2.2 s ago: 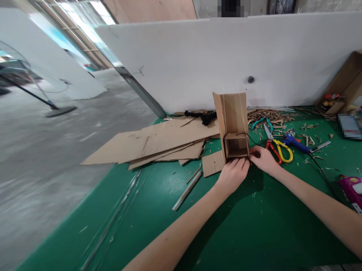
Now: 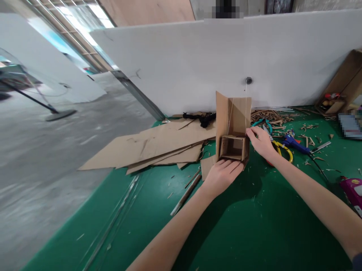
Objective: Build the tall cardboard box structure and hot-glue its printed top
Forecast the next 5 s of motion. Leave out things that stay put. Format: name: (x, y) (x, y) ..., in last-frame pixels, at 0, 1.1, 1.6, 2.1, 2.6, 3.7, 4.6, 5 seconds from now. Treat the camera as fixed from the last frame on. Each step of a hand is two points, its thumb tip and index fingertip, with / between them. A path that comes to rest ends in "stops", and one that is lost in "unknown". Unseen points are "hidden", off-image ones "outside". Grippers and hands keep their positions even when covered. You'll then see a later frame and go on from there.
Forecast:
small open cardboard box: (232, 148) (237, 151) (238, 151) (238, 151) (236, 150) (239, 144) (241, 142) (241, 142)
left hand: (240, 167)/(242, 166) (245, 171)/(247, 170) (245, 171)/(250, 166) (245, 172)/(250, 168) (243, 169)/(246, 167) (242, 157)/(246, 157) (246, 156)/(250, 156) (246, 157)/(250, 157)
right hand: (247, 128)/(248, 137) (251, 129)/(253, 139) (252, 129)/(252, 140) (251, 130)/(252, 141) (249, 132)/(251, 142) (250, 162)/(246, 157) (255, 155)/(252, 154) (256, 156)/(252, 155)

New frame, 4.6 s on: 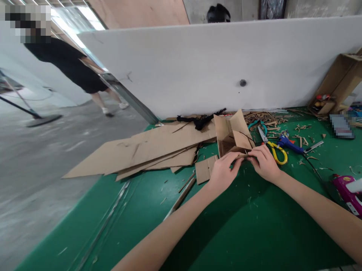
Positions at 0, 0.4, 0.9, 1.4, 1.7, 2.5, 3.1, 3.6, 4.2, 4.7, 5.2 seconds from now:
left hand: (241, 158)/(244, 157) (241, 158)/(245, 158) (241, 159)/(244, 159) (241, 159)/(243, 159) (239, 158)/(241, 157) (240, 156)/(238, 161) (242, 159)/(240, 162) (244, 160)/(242, 163) (245, 160)/(242, 164) stops
right hand: (250, 157)/(247, 156) (251, 157)/(246, 156) (251, 154)/(250, 158) (251, 151)/(250, 154) (250, 160)/(245, 156) (248, 163)/(238, 152) (247, 163)/(244, 161) (249, 163)/(248, 162) (249, 164)/(249, 164) (249, 164)/(250, 164) (250, 159)/(247, 160)

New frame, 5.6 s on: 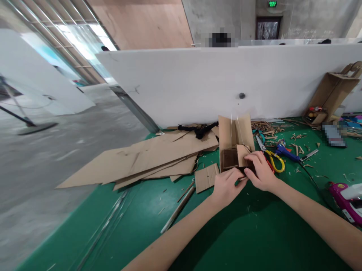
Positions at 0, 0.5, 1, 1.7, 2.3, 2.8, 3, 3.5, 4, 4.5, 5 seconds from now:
tall open cardboard structure: (235, 144) (241, 145) (248, 147) (254, 150) (253, 152) (247, 148) (247, 147) (249, 148) (253, 156) (242, 140) (251, 150)
small open cardboard box: (235, 157) (239, 159) (246, 146) (258, 127) (253, 142) (250, 160) (249, 166) (251, 159) (261, 127) (244, 157) (254, 135)
left hand: (246, 176)/(244, 181) (251, 180)/(248, 184) (259, 194)/(259, 185) (264, 203)/(265, 195) (236, 163)/(226, 147) (244, 156)/(229, 131) (246, 158)/(231, 134) (246, 157)/(242, 140) (247, 159)/(248, 143) (232, 136)/(236, 135) (245, 146)/(243, 138)
right hand: (246, 169)/(244, 161) (247, 173)/(244, 145) (255, 158)/(251, 135) (266, 143)/(268, 116) (263, 156)/(258, 134) (263, 173)/(254, 154) (263, 177)/(254, 159) (264, 170)/(256, 153) (269, 142)/(271, 116) (258, 168)/(248, 142) (264, 148)/(263, 124)

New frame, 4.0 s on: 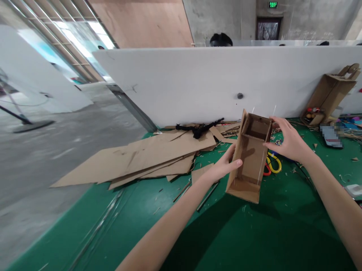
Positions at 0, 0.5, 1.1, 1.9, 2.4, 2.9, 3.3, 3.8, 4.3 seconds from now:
tall open cardboard structure: (249, 157) (238, 141) (247, 151) (236, 139) (236, 138) (234, 135) (237, 131) (241, 143) (239, 145)
small open cardboard box: (257, 128) (240, 157) (250, 136) (236, 157) (236, 157) (237, 156) (237, 154) (244, 161) (243, 161)
left hand: (242, 160)/(244, 143) (227, 136)/(232, 136) (240, 147)/(240, 139) (225, 136)/(226, 134) (224, 136)/(224, 134) (225, 137)/(223, 132) (234, 154)/(217, 126) (242, 171)/(225, 136) (222, 158)/(218, 128)
right hand: (265, 143)/(267, 117) (253, 169)/(244, 143) (260, 149)/(259, 125) (249, 169)/(242, 144) (250, 170)/(242, 146) (251, 167)/(244, 145) (249, 166)/(245, 149) (253, 146)/(254, 146) (252, 149)/(251, 149)

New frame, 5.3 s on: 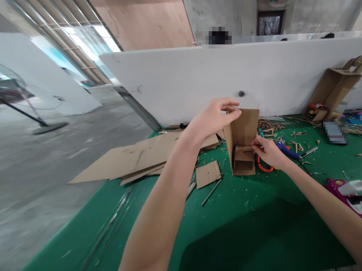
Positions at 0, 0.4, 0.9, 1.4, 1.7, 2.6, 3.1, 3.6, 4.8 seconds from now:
square printed cardboard piece: (208, 174) (208, 174) (208, 174) (208, 174) (208, 173) (206, 132) (217, 166) (220, 168) (225, 95)
left hand: (241, 114)/(241, 108) (229, 109)/(228, 112) (229, 116)/(231, 112) (212, 183)/(220, 159) (212, 184)/(222, 160) (209, 141)/(206, 119) (223, 183)/(229, 146) (226, 185)/(234, 147) (214, 100)/(219, 96)
right hand: (253, 147)/(253, 148) (254, 146)/(253, 147) (252, 147)/(251, 148) (251, 147)/(248, 141) (250, 147)/(247, 137) (249, 147)/(247, 133) (241, 157)/(237, 138) (242, 148)/(238, 139) (230, 142)/(223, 133)

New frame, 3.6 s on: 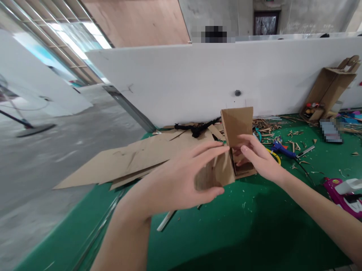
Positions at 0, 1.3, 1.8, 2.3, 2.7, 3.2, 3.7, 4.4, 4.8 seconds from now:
tall open cardboard structure: (239, 140) (235, 140) (238, 142) (238, 144) (238, 148) (237, 149) (234, 145) (231, 146) (232, 147)
small open cardboard box: (242, 160) hidden hidden (244, 168) (244, 163) (245, 161) (243, 163) (236, 164) (236, 165)
square printed cardboard piece: (215, 170) (221, 92) (221, 101) (220, 110) (220, 119) (230, 107) (215, 87) (206, 93) (229, 113)
left hand: (222, 188)/(230, 148) (208, 98)/(213, 94) unknown
right hand: (239, 149)/(234, 139) (226, 143)/(218, 134) (230, 144)/(218, 121) (229, 141)/(224, 126) (239, 122)/(232, 129) (238, 117)/(244, 128) (232, 124)/(227, 126) (220, 132)/(215, 131) (222, 133)/(215, 134)

